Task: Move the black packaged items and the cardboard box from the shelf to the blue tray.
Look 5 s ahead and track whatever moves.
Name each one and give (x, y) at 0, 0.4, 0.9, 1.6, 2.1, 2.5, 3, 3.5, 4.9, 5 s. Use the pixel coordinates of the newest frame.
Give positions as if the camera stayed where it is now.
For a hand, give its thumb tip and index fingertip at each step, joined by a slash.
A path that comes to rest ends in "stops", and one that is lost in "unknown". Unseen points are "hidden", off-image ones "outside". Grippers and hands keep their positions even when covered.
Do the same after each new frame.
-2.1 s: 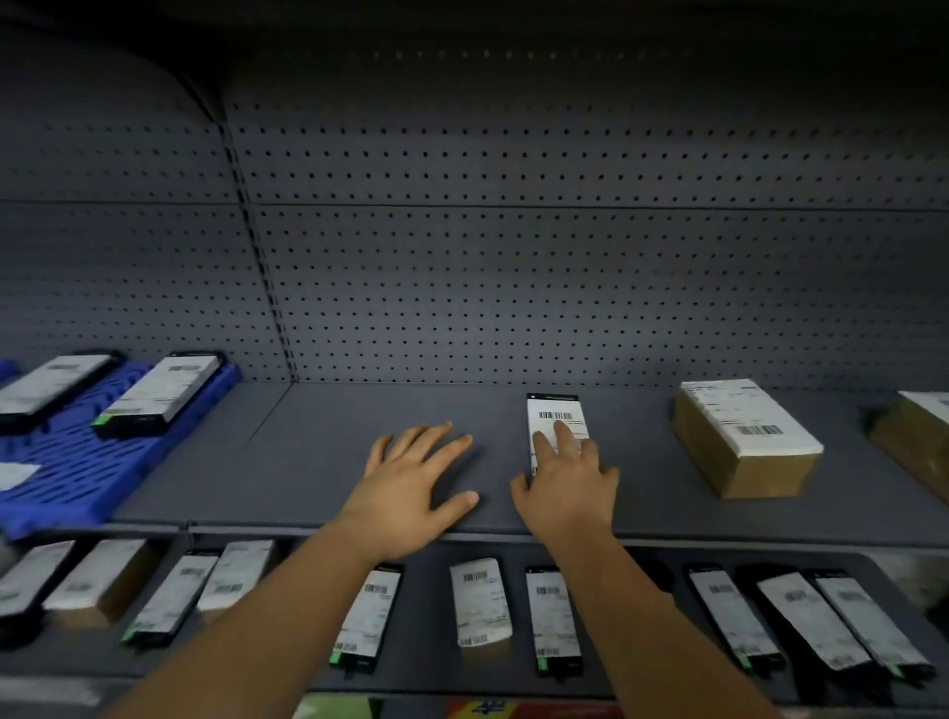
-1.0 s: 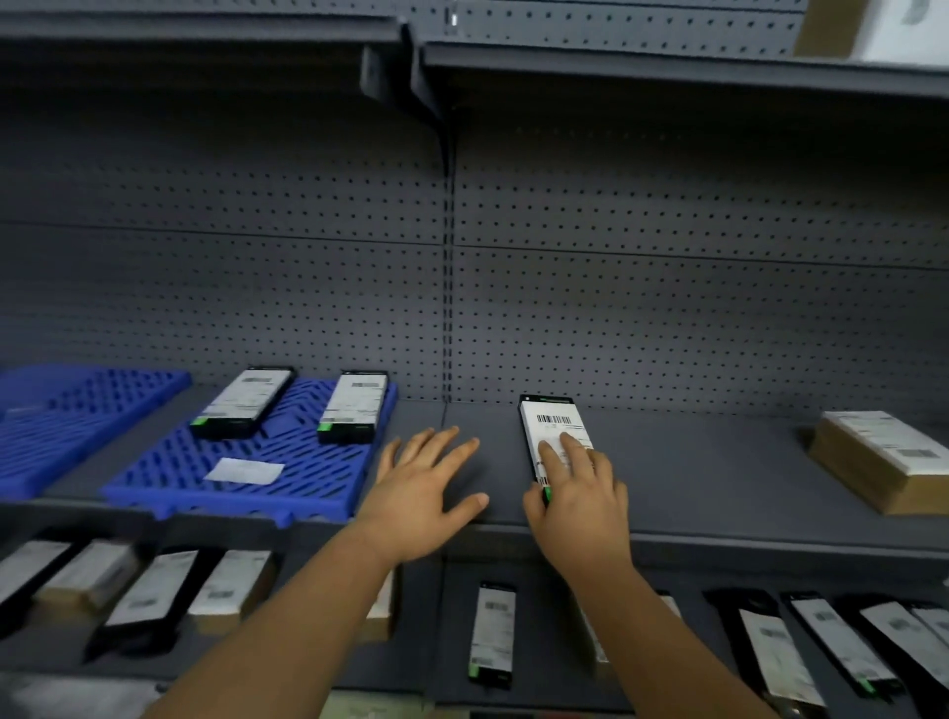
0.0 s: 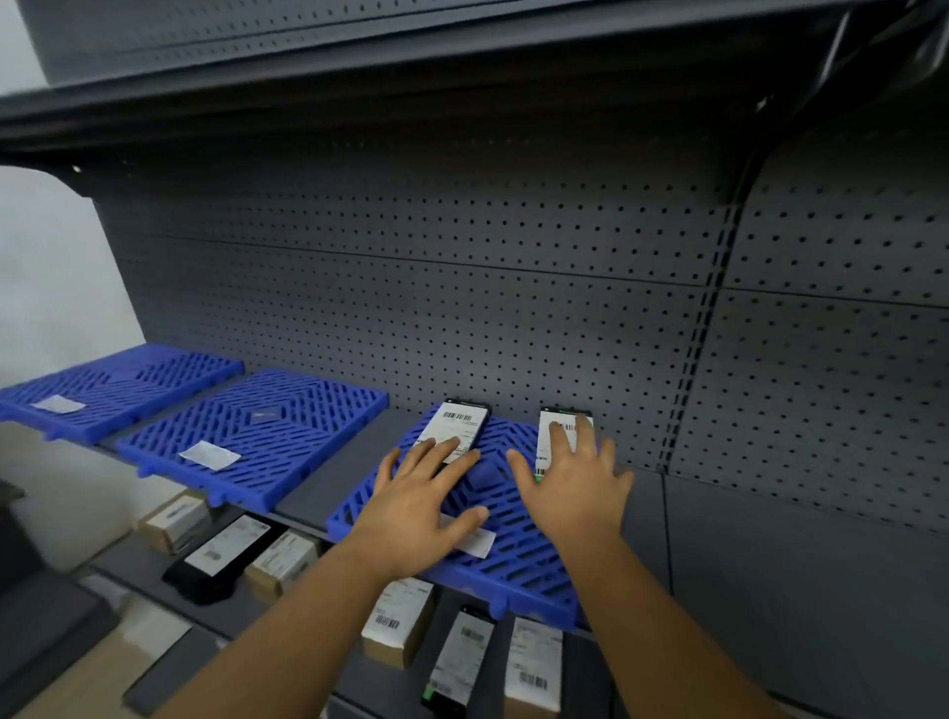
left hand: (483, 504)/(475, 445) (526, 564)/(527, 484) outside/(682, 621) outside outside outside outside outside outside outside
right hand: (513, 449)/(555, 419) (562, 535)/(598, 490) outside/(746, 650) outside outside outside outside outside outside outside

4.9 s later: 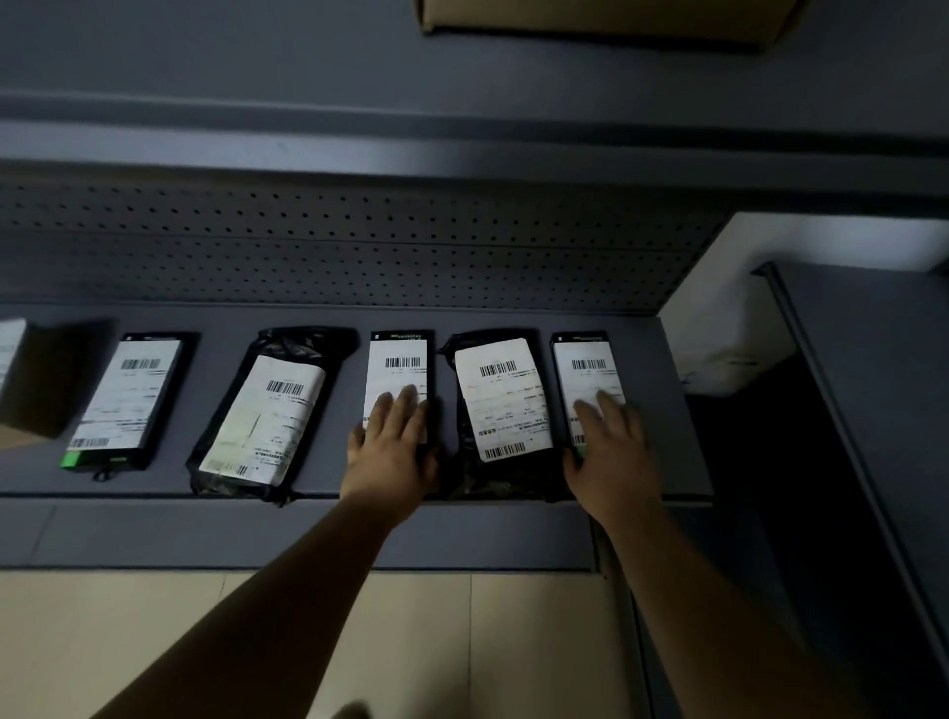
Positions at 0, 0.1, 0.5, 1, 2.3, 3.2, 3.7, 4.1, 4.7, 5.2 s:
slim black box with white label: (396, 388) (395, 390) (391, 390) (333, 375) outside hidden hidden hidden hidden outside
slim black box with white label: (590, 390) (589, 389) (592, 390) (567, 378) outside hidden hidden hidden hidden hidden
left hand: (434, 446)/(419, 392) (430, 448)/(415, 394) (420, 448)/(414, 393) (361, 463)/(362, 395) unknown
right hand: (564, 450)/(578, 399) (565, 446)/(579, 398) (569, 446)/(580, 399) (542, 455)/(553, 402) unknown

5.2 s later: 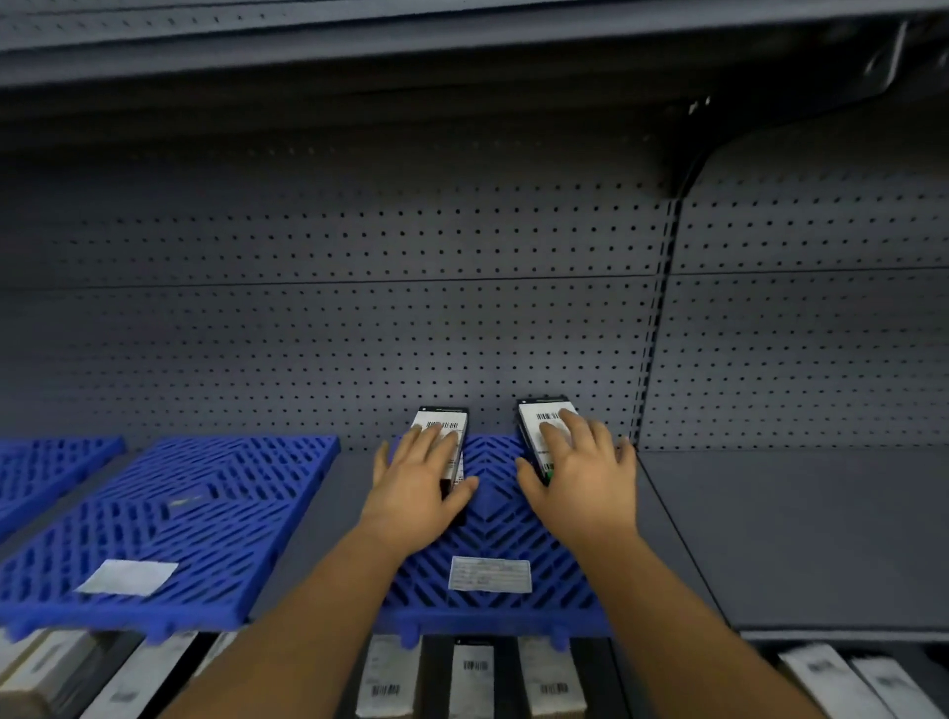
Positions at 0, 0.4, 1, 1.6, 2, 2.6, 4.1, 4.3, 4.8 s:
slim black box with white label: (897, 689) (897, 689) (897, 689) (897, 689) (897, 689) (897, 689) (912, 706) (917, 690) (883, 661)
left hand: (472, 473)/(451, 425) (498, 500)/(484, 435) (715, 685)/(667, 573) outside outside outside outside outside/(801, 704) outside/(725, 701)
right hand: (523, 459)/(545, 421) (528, 493)/(541, 445) (740, 681)/(718, 583) outside outside outside outside/(907, 707) outside/(914, 695) (890, 709)/(880, 660)

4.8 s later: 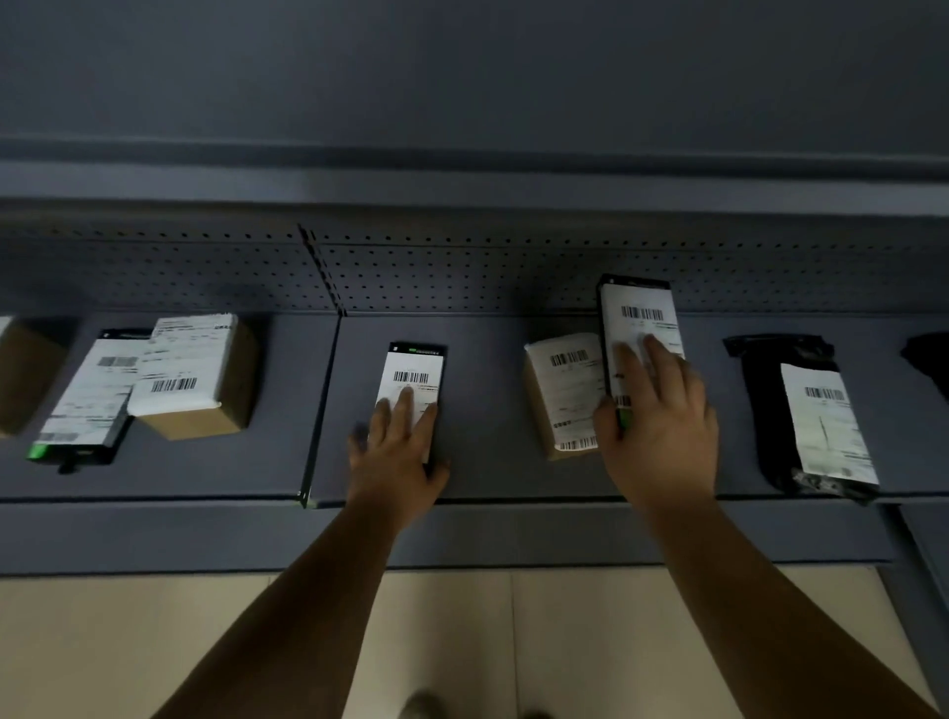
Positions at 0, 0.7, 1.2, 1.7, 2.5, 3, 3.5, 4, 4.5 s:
slim black box with white label: (406, 400) (365, 389) (35, 632) hidden hidden hidden hidden hidden hidden
slim black box with white label: (642, 348) (558, 391) (397, 619) hidden hidden hidden hidden hidden hidden
left hand: (449, 457)/(431, 395) (394, 458)/(387, 380) outside/(50, 650) unknown
right hand: (608, 402)/(628, 346) (521, 467)/(539, 394) outside/(345, 671) unknown

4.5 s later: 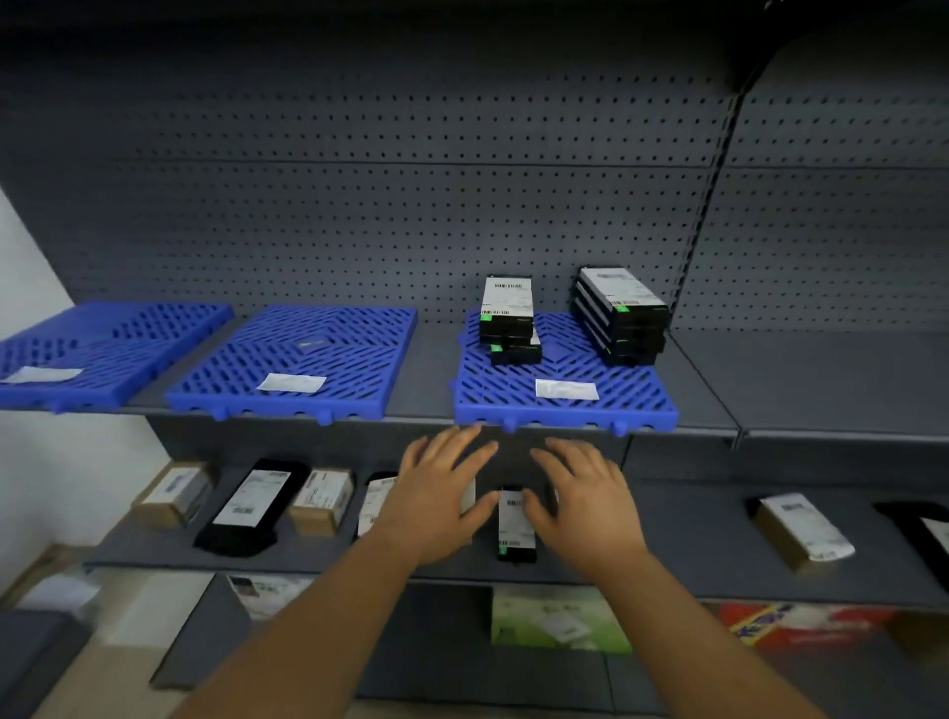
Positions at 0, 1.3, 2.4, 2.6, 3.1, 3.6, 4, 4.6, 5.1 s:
slim black box with white label: (516, 523) (514, 521) (520, 532) (521, 532) (539, 543) (567, 423) (532, 299) (506, 287) (510, 288)
left hand: (496, 490)/(495, 442) (479, 554)/(476, 526) (456, 550)/(464, 518) (459, 560)/(465, 524) (493, 612)/(490, 546) (516, 516)/(504, 441) (466, 394)/(464, 341) (459, 344)/(460, 311) (544, 394)/(532, 348)
right hand: (529, 493)/(538, 456) (493, 553)/(505, 528) (488, 573)/(501, 539) (490, 584)/(502, 544) (520, 636)/(530, 573) (536, 498)/(552, 431) (497, 327)/(514, 302) (483, 280)/(503, 261) (566, 376)/(569, 335)

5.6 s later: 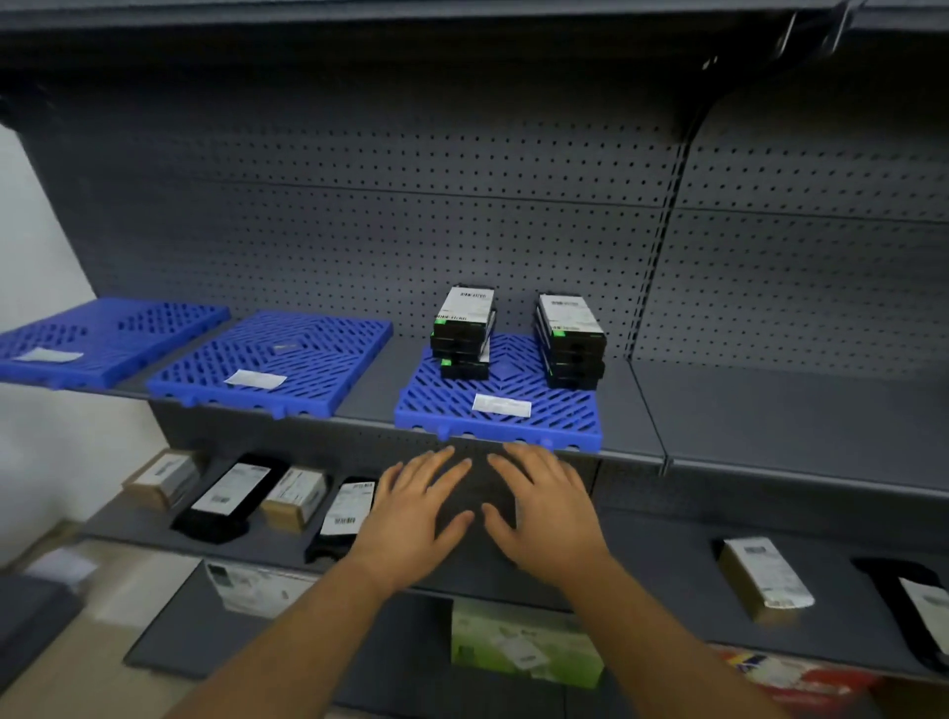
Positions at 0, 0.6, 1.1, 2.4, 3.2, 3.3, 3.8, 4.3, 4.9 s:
long black mailer bag with white label: (230, 494) (230, 494) (230, 494) (228, 493) (233, 502) (232, 503) (223, 514) (235, 516) (210, 484)
black mailer bag with white label: (346, 513) (346, 513) (346, 513) (345, 511) (338, 515) (335, 515) (315, 503) (320, 507) (307, 482)
left hand: (468, 511)/(468, 459) (320, 550)/(335, 503) (256, 558)/(272, 526) (232, 522)/(236, 497) (236, 521)/(240, 491) (234, 523)/(237, 494) (228, 529)/(232, 498) (237, 540)/(239, 508) (208, 509)/(217, 475)
right hand: (485, 506)/(494, 458) (334, 562)/(357, 522) (270, 550)/(300, 519) (306, 533)/(334, 500) (301, 538)/(328, 507) (298, 536)/(325, 507) (275, 527)/(303, 492) (284, 533)/(309, 500) (261, 512)/(293, 473)

